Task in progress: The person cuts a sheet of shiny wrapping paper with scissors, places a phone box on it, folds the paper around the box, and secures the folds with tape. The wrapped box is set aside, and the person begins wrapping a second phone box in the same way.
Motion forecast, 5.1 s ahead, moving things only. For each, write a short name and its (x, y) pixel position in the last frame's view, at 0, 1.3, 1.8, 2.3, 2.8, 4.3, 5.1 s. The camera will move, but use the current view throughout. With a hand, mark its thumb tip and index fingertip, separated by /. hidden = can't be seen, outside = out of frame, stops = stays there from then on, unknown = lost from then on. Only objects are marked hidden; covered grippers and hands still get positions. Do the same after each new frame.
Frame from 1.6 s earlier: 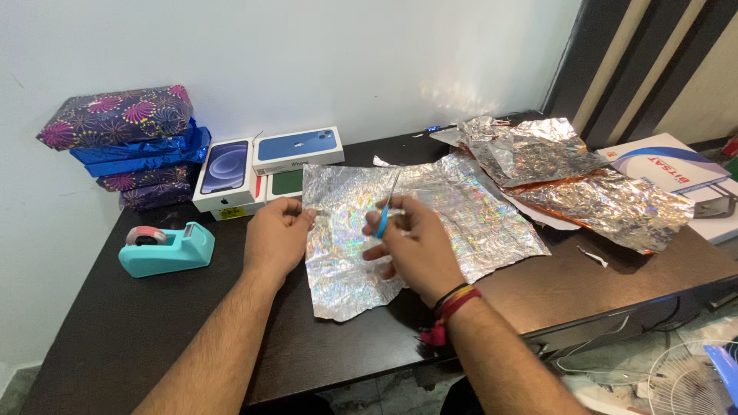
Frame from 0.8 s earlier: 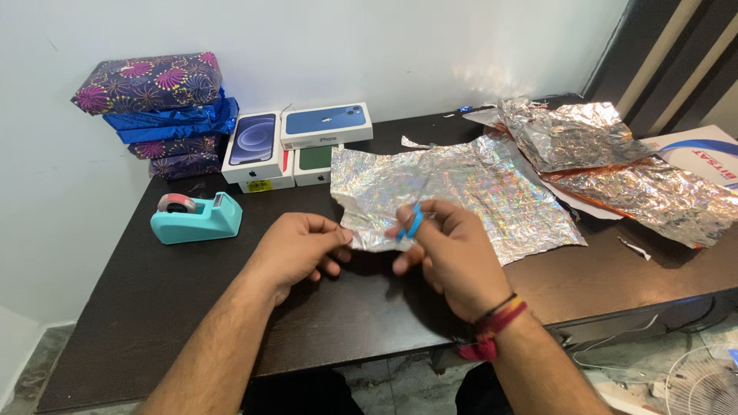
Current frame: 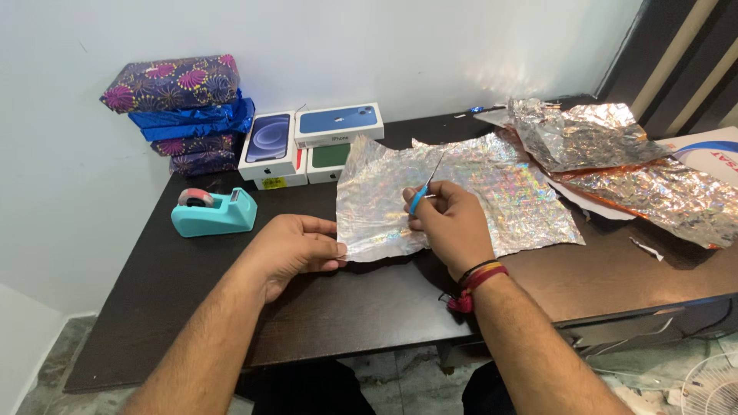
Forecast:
small blue-handled scissors: (423, 190) (348, 277) (346, 274) (345, 262) (344, 266) (396, 230) (425, 209)
holographic silver wrapping paper sheet: (455, 198) (449, 203) (449, 201) (443, 198) (438, 199) (445, 200) (429, 226)
left hand: (342, 248)/(342, 234) (342, 242)/(342, 257) (339, 243)/(341, 257) (337, 240)/(340, 255) (331, 220)/(331, 240) (320, 202)/(321, 238) (331, 201)/(333, 234)
right hand: (409, 194)/(411, 199) (344, 267)/(338, 292) (335, 270)/(331, 289) (331, 257)/(333, 280) (328, 269)/(339, 286) (386, 231)/(386, 243) (412, 204)/(420, 212)

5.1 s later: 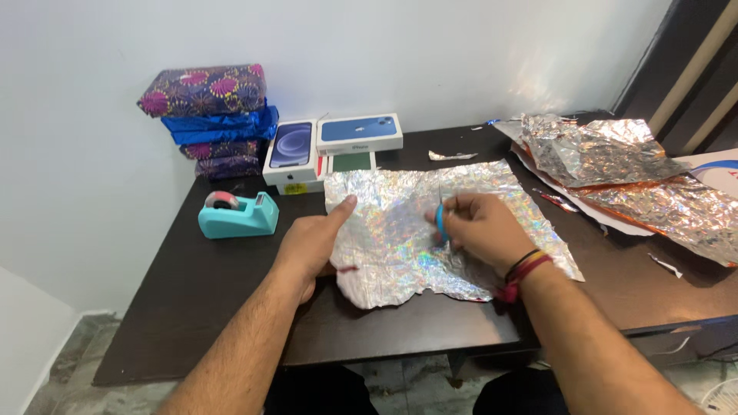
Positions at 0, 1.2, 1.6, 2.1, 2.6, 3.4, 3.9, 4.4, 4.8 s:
small blue-handled scissors: (441, 216) (399, 232) (392, 274) (379, 283) (371, 280) (362, 266) (361, 263) stops
holographic silver wrapping paper sheet: (444, 233) (476, 227) (473, 226) (471, 226) (468, 224) (467, 224) (469, 222) (467, 220) (463, 216)
left hand: (348, 206)/(350, 238) (360, 253)/(360, 251) (363, 259)/(359, 264) (358, 252)/(356, 263) (354, 249)/(355, 259) (348, 246)/(355, 255) (345, 225)/(346, 253) (347, 231)/(352, 244) (347, 233)/(350, 245)
right hand: (429, 211)/(435, 219) (389, 232)/(389, 250) (388, 253)/(391, 296) (373, 262)/(373, 304) (363, 271)/(363, 295) (352, 259)/(353, 282) (354, 254)/(352, 275) (345, 254)/(349, 281) (345, 252)/(349, 276)

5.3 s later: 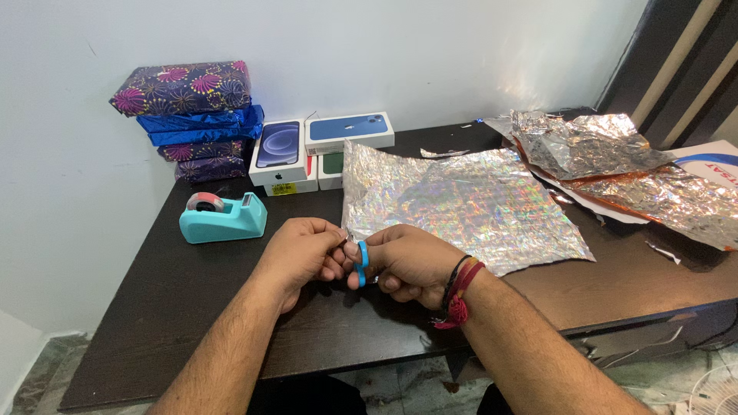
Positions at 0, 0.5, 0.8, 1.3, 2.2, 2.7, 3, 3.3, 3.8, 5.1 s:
small blue-handled scissors: (359, 254) (358, 249) (361, 250) (403, 203) (397, 255) (374, 255) (369, 253) (365, 248) (361, 247) (390, 235)
thin silver paper strip: hidden hidden hidden hidden (347, 273) (346, 267) hidden hidden hidden (351, 256)
left hand: (339, 231)/(348, 246) (341, 236)/(347, 247) (337, 235)/(346, 245) (335, 214)/(340, 243) (350, 234)/(351, 245) (348, 228)/(351, 241) (346, 220)/(347, 241) (347, 228)/(349, 242) stops
right hand: (347, 250)/(351, 269) (349, 244)/(357, 258) (355, 242)/(365, 261) (393, 197)/(394, 210) (389, 245)/(395, 267) (368, 236)/(379, 275) (365, 232)/(369, 272) (359, 229)/(363, 261) (352, 239)/(353, 259) (390, 223)/(388, 247)

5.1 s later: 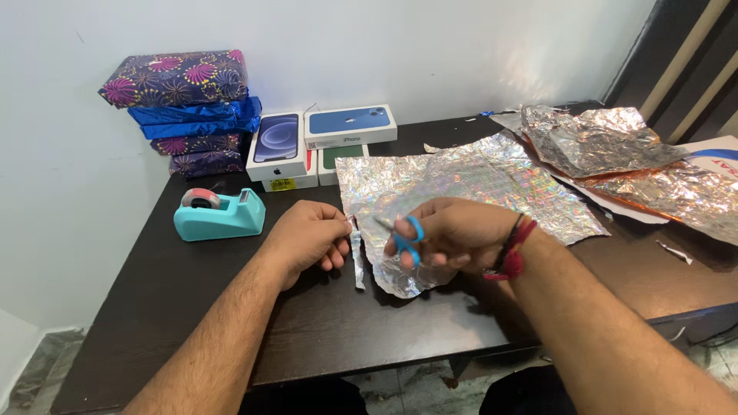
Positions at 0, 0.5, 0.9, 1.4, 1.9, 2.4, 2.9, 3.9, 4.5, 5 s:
small blue-handled scissors: (399, 235) (423, 213) (410, 233) (374, 245) (377, 247) (370, 248) (364, 242) (376, 235) (418, 203) (423, 203)
holographic silver wrapping paper sheet: (461, 207) (470, 222) (481, 234) (481, 233) (482, 232) (478, 233) stops
thin silver paper strip: (357, 256) (360, 276) (360, 282) (355, 281) (363, 285) hidden hidden hidden (361, 272) (313, 202)
left hand: (347, 225)/(350, 237) (345, 209)/(346, 235) (354, 227)/(355, 237) (354, 221)/(353, 241) (353, 229)/(354, 242) (352, 230)/(353, 242) (359, 230)/(354, 241) (349, 226)/(352, 239) (347, 229)/(350, 240) (288, 151)/(289, 164)
right hand: (400, 222)/(397, 248) (414, 207)/(413, 222) (397, 226)/(401, 246) (368, 219)/(377, 264) (367, 221)/(376, 268) (361, 241)/(366, 261) (354, 230)/(360, 252) (365, 224)/(369, 244) (411, 199)/(403, 209) (413, 200)/(410, 208)

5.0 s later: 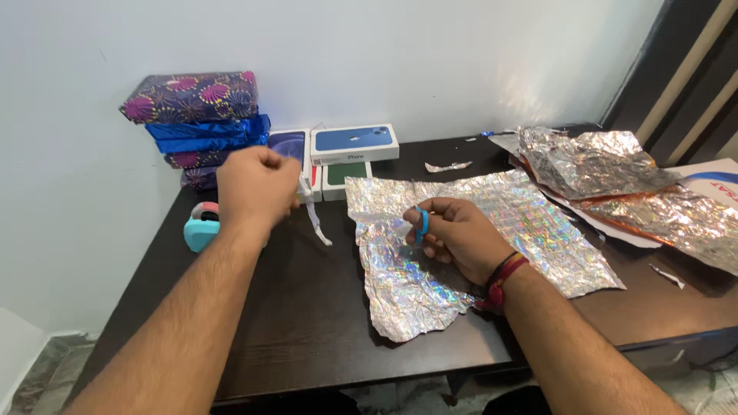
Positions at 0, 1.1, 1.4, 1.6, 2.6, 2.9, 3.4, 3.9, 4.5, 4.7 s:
small blue-handled scissors: (421, 219) (437, 206) (431, 204) (425, 207) (410, 256) (409, 250) (380, 261) (376, 258) stops
thin silver paper strip: (314, 214) (424, 183) stops
left hand: (291, 165)/(292, 177) (328, 192)/(343, 162) (356, 220)/(350, 233) (356, 218)/(355, 227) (364, 214)/(352, 231) (366, 234)/(359, 213) (361, 219)/(348, 203) (363, 227)/(347, 204) (356, 229)/(344, 205) (356, 232)/(343, 205)
right hand: (412, 216)/(408, 223) (432, 200)/(425, 206) (426, 209)/(423, 204) (416, 207)/(414, 210) (402, 254)/(409, 273) (399, 240)/(403, 270) (379, 245)/(378, 284) (374, 235)/(372, 279) (373, 239)/(375, 266) (372, 246)/(376, 264)

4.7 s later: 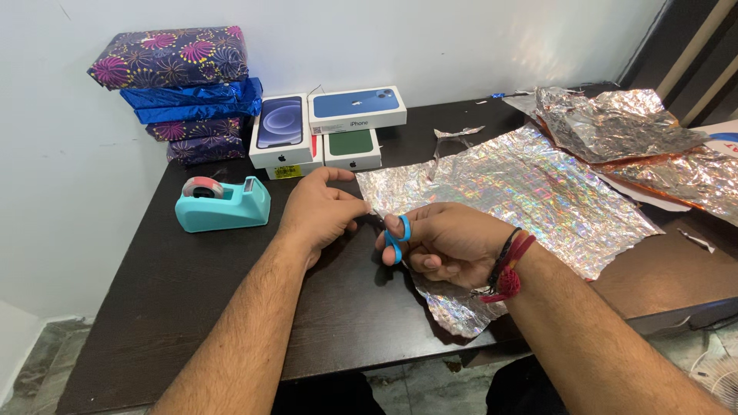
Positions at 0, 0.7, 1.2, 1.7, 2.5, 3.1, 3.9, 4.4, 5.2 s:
small blue-handled scissors: (391, 233) (388, 224) (390, 223) (386, 224) (389, 221) (407, 189) (391, 216) (386, 216) (385, 218)
holographic silver wrapping paper sheet: (502, 216) (493, 209) (489, 209) (491, 208) (493, 199) (470, 174) (493, 222) (492, 223) (502, 226)
left hand: (367, 208)/(350, 180) (367, 205)/(349, 179) (362, 202)/(348, 180) (363, 200)/(349, 177) (362, 200)/(350, 177) (361, 201)/(361, 192) (357, 182)/(357, 209) (355, 194)/(356, 214) (347, 183)/(349, 212)
right hand: (388, 223)/(392, 242) (384, 211)/(388, 234) (384, 214)/(387, 233) (378, 215)/(387, 236) (381, 219)/(388, 234) (405, 187)/(401, 203) (384, 200)/(402, 230) (379, 203)/(390, 234) (382, 205)/(388, 229)

